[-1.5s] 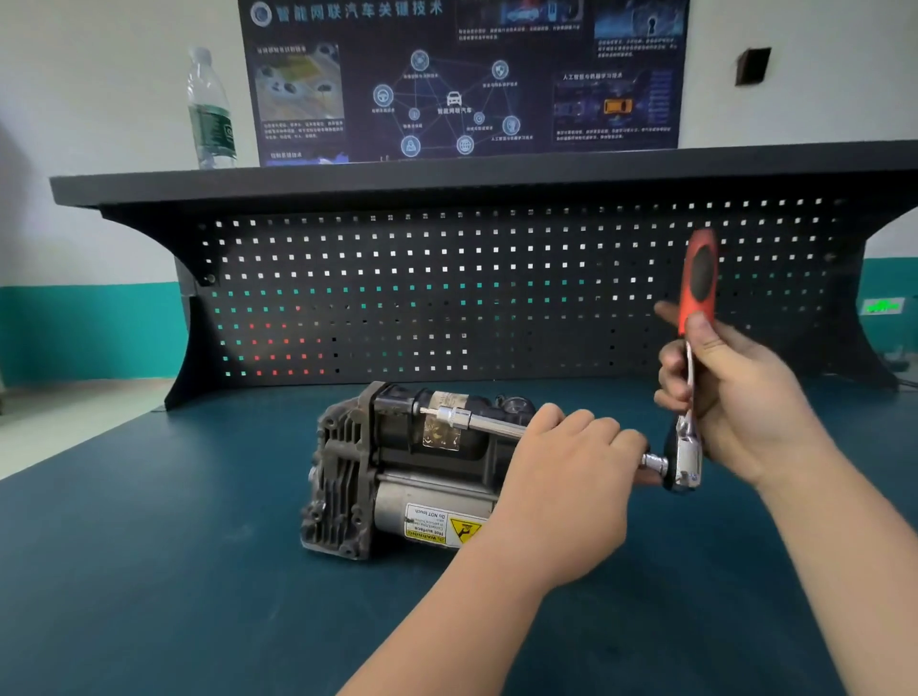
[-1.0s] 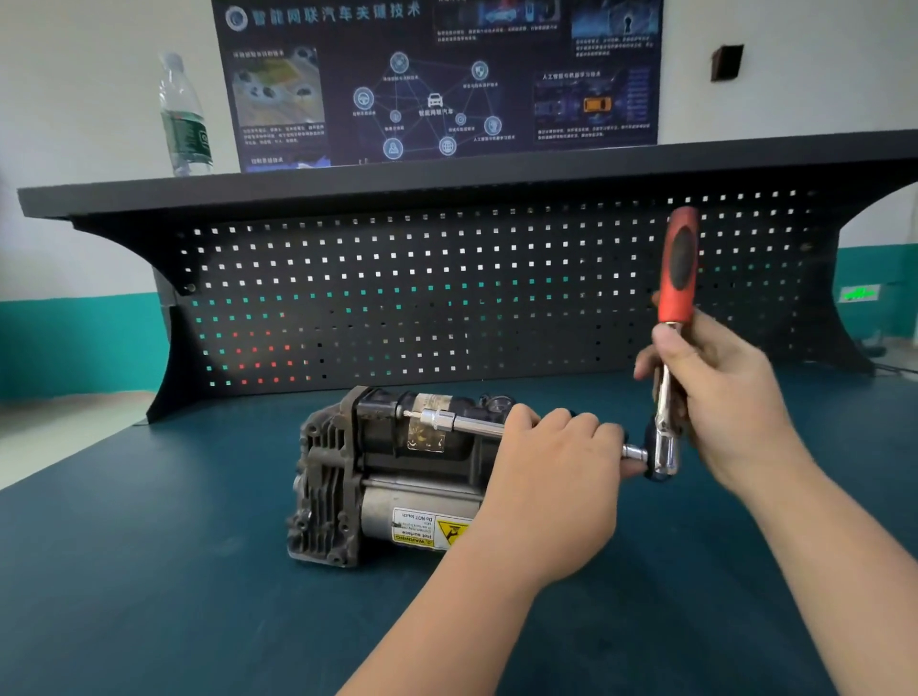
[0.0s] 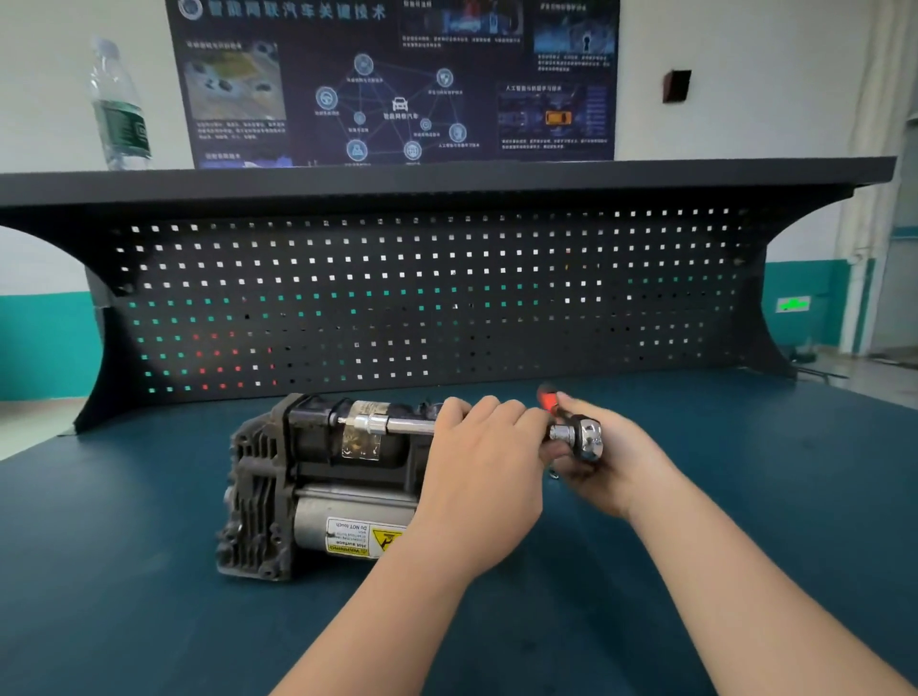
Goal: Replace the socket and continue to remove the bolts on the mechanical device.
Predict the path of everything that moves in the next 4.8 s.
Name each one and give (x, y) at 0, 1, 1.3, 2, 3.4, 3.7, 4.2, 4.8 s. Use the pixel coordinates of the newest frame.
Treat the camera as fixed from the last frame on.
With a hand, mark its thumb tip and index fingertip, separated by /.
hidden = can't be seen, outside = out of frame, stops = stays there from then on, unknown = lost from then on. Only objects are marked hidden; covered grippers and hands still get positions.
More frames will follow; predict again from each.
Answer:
red-handled ratchet wrench with extension and socket: (571, 423) (585, 373) (567, 421) (576, 409) (589, 379) (568, 422) (562, 429) (567, 422)
left hand: (550, 437)/(535, 443) (546, 451)/(537, 450) (542, 456)/(540, 444) (557, 450)/(544, 445) (563, 446)/(542, 448) (559, 451)/(545, 438) (554, 441)/(544, 436) (544, 454)/(533, 443)
right hand: (550, 391)/(539, 405) (582, 324)/(550, 340) (554, 390)/(537, 404) (565, 369)/(542, 385) (590, 332)/(563, 354) (554, 386)/(540, 403) (546, 397)/(537, 407) (552, 387)/(541, 406)

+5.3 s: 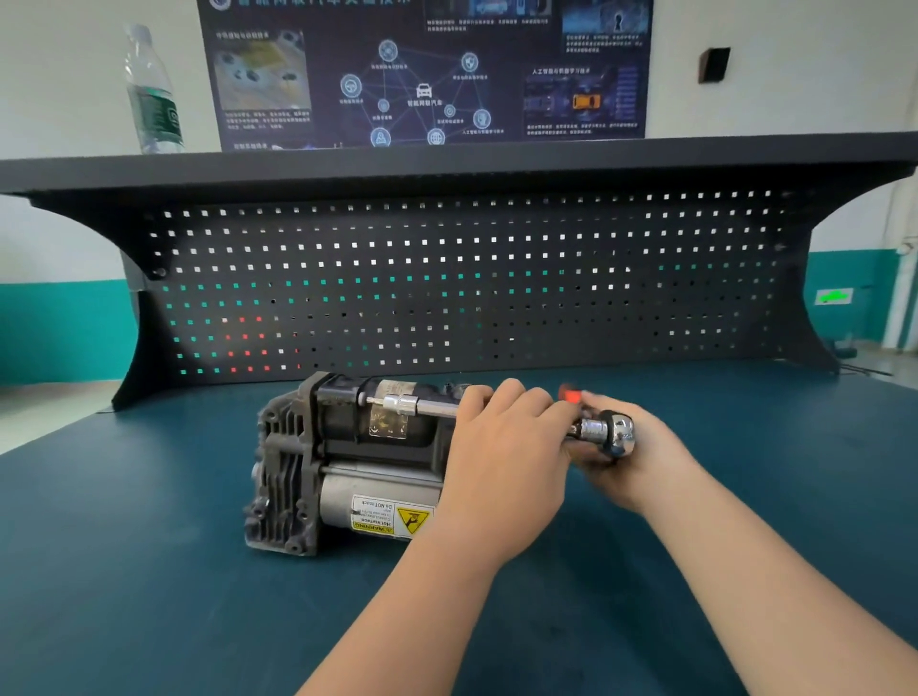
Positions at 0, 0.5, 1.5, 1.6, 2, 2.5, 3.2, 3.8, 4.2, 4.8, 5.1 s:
red-handled ratchet wrench with extension and socket: (595, 416) (619, 365) (622, 348) (620, 356) (599, 400) (624, 343) (607, 392) (622, 343) (594, 409) (617, 373) (613, 392)
left hand: (570, 439)/(566, 426) (580, 434)/(574, 428) (590, 419)/(587, 412) (581, 424)/(581, 421) (585, 425)/(590, 414) (591, 419)/(578, 414) (586, 424)/(588, 409) (591, 416)/(579, 410) (590, 425)/(587, 420) (588, 428)/(579, 429) (588, 437)/(581, 425)
right hand: (574, 385)/(570, 396) (618, 321)/(591, 345) (628, 298)/(593, 315) (627, 303)/(590, 319) (583, 360)/(565, 385) (634, 292)/(592, 307) (590, 352)/(572, 364) (634, 296)/(591, 303) (574, 379)/(564, 394) (616, 326)/(590, 346) (602, 348)/(584, 367)

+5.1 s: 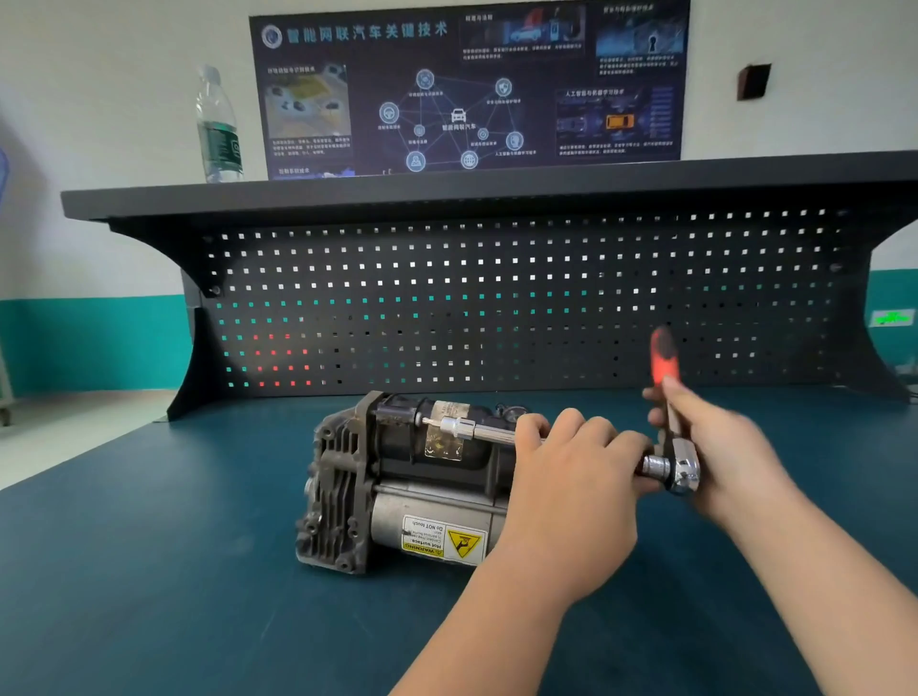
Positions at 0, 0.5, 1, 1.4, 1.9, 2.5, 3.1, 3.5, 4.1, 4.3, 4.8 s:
red-handled ratchet wrench with extension and socket: (673, 420) (666, 432) (677, 391) (677, 396) (650, 439) (664, 431) (675, 415) (688, 366) (671, 362) (665, 386) (680, 365)
left hand: (648, 466)/(639, 453) (649, 463)/(649, 446) (630, 473)/(635, 467) (648, 463)/(640, 449) (644, 462)/(640, 453) (634, 467)/(647, 446) (638, 455)/(640, 447) (639, 455)/(640, 435) (636, 437)/(620, 450) (643, 442)/(629, 452) (640, 437)/(629, 437)
right hand: (658, 373)/(639, 393) (644, 392)/(624, 409) (683, 336)/(645, 357) (674, 345)/(644, 363) (632, 400)/(615, 421) (642, 392)/(624, 404) (659, 367)/(638, 395) (698, 321)/(654, 325) (676, 315)/(639, 323) (653, 347)/(630, 360) (685, 320)/(645, 324)

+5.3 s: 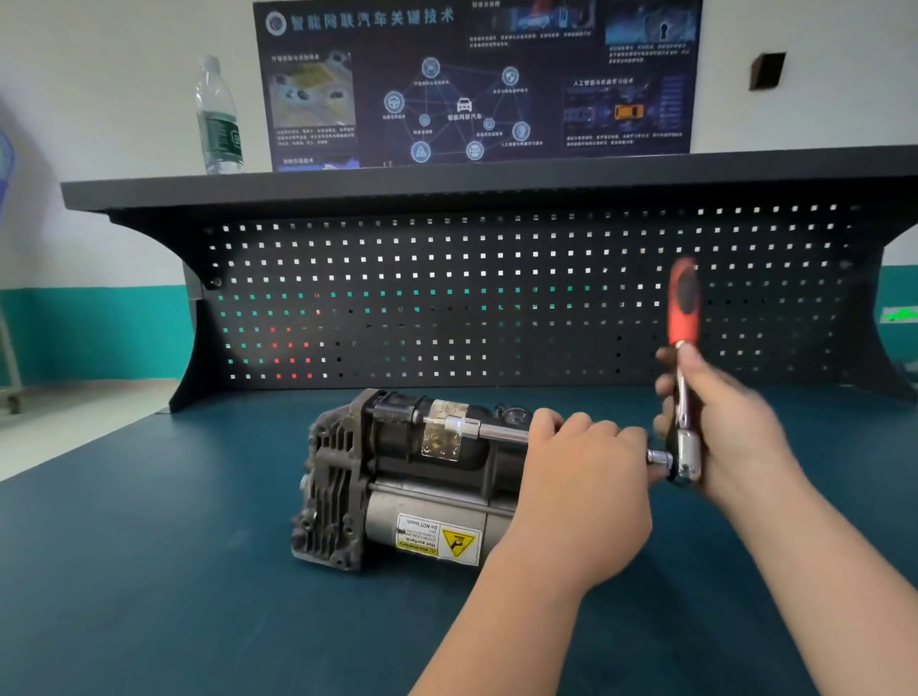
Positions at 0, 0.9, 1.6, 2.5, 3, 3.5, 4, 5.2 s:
red-handled ratchet wrench with extension and socket: (683, 387) (672, 425) (674, 413) (674, 377) (657, 407) (681, 376) (684, 373) (684, 384)
left hand: (653, 446)/(638, 444) (636, 458)/(659, 446) (649, 440)/(659, 436) (641, 444)/(631, 452) (640, 432)/(646, 423) (665, 434)/(647, 441) (657, 437)/(635, 454) (659, 451)/(641, 454)
right hand: (681, 340)/(654, 355) (653, 391)/(639, 405) (656, 377)/(640, 391) (679, 325)/(646, 343) (639, 370)/(623, 381) (673, 331)/(646, 351) (676, 320)/(658, 335) (672, 329)/(654, 352)

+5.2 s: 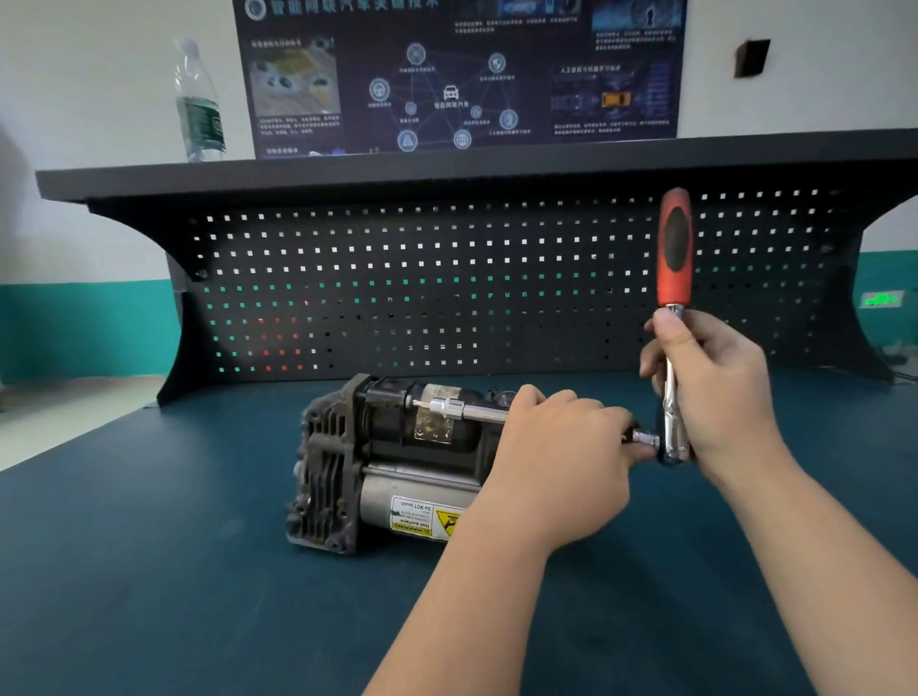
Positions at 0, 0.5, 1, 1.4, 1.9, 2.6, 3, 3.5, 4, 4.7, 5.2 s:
red-handled ratchet wrench with extension and socket: (670, 362) (667, 369) (649, 411) (676, 364) (675, 360) (667, 376) (672, 361) (647, 412) (655, 395) (660, 393) (644, 419)
right hand: (657, 308)/(641, 331) (650, 315)/(648, 336) (617, 387)/(629, 398) (664, 294)/(650, 327) (673, 291)/(641, 328) (658, 317)/(638, 348) (679, 292)/(644, 325) (621, 377)/(615, 396) (641, 344)/(619, 370) (642, 346)/(626, 371) (613, 391)/(598, 393)

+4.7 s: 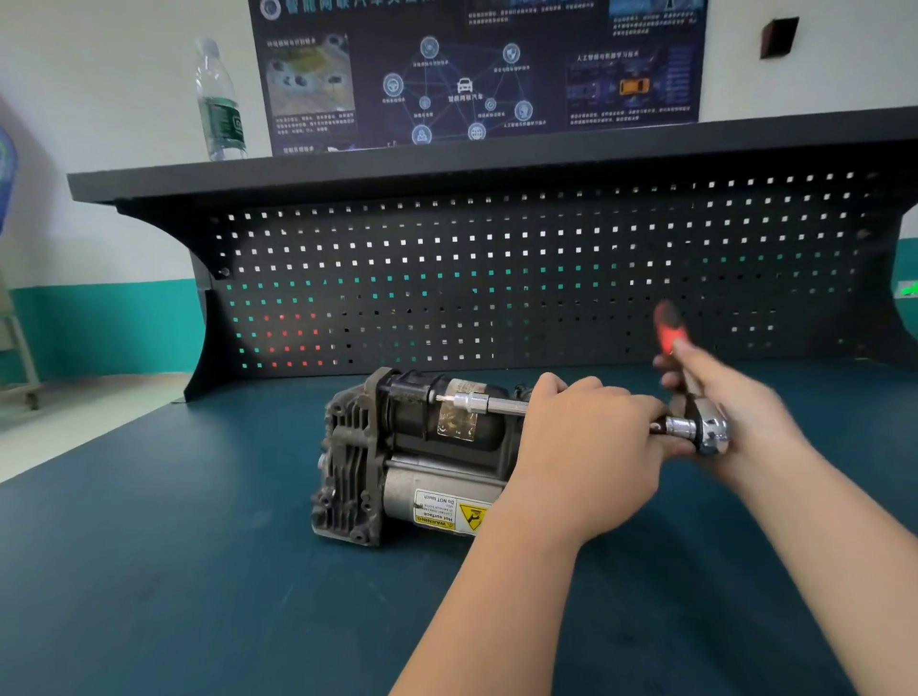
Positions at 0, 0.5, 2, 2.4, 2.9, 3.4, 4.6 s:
red-handled ratchet wrench with extension and socket: (690, 385) (673, 411) (712, 355) (693, 387) (685, 377) (709, 334) (673, 352)
left hand: (690, 425)/(664, 425) (674, 419)/(665, 421) (682, 425)/(658, 445) (688, 434)/(680, 433) (691, 422)/(677, 425) (693, 413)/(678, 417) (643, 444)/(648, 438)
right hand: (671, 337)/(653, 363) (640, 383)/(623, 385) (703, 285)/(677, 324) (668, 340)/(654, 363) (667, 329)/(639, 353) (721, 272)/(671, 286) (668, 302)/(634, 319)

